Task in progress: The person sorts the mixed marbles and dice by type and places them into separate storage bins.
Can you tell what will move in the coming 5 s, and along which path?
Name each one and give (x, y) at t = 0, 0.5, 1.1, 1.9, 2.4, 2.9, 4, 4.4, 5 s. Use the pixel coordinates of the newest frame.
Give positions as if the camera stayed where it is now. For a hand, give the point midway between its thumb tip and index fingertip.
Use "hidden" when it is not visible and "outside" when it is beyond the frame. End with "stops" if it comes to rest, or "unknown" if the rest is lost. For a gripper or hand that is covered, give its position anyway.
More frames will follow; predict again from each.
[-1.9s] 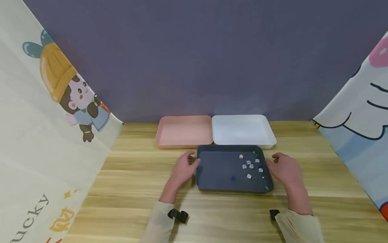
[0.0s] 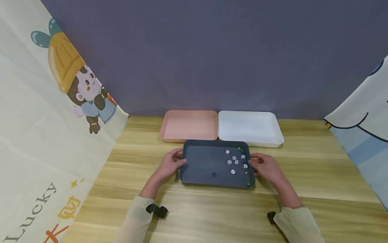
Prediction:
white die: (227, 152) (227, 152) (227, 152) (227, 152) (226, 146) (226, 147) (227, 114) (224, 115) (225, 119)
right hand: (252, 160) (251, 159) (250, 157) (231, 152) (228, 155) (229, 154) (228, 118) stops

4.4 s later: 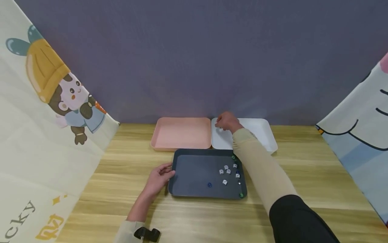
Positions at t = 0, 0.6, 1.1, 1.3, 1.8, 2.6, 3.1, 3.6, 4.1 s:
right hand: (218, 125) (220, 124) (220, 124) (220, 125) (218, 152) (225, 173) (224, 174) (225, 169) unknown

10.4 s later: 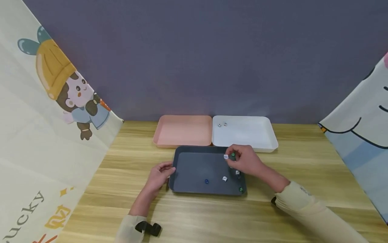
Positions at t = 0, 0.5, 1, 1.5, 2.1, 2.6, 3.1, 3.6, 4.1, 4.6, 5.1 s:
white die: (226, 157) (226, 156) (220, 152) (216, 146) (218, 112) (227, 112) (231, 121) stops
right hand: (228, 159) (227, 159) (222, 156) (218, 148) (220, 115) (230, 114) (235, 120) (238, 117) (232, 125) (231, 166) (230, 178)

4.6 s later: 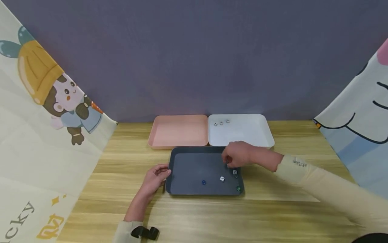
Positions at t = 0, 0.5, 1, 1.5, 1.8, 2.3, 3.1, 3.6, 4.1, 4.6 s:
white die: (222, 179) (222, 179) (223, 178) (222, 175) (218, 173) (213, 166) (212, 159) (223, 130) (229, 112) (230, 115)
right hand: (229, 166) (228, 179) (224, 182) (225, 178) (220, 176) (214, 170) (214, 163) (223, 134) (231, 114) (232, 115)

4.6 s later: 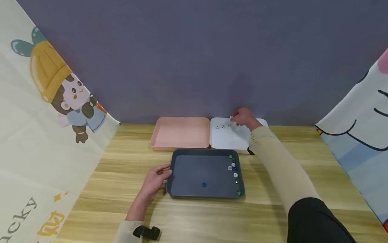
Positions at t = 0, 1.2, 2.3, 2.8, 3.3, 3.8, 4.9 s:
white die: (232, 118) (226, 124) stops
white die: (230, 168) (230, 168) (230, 168) (230, 168) (231, 168) (230, 164) (214, 160)
right hand: (234, 119) (228, 121) (233, 168) (233, 171) (233, 171) (233, 168) (217, 163)

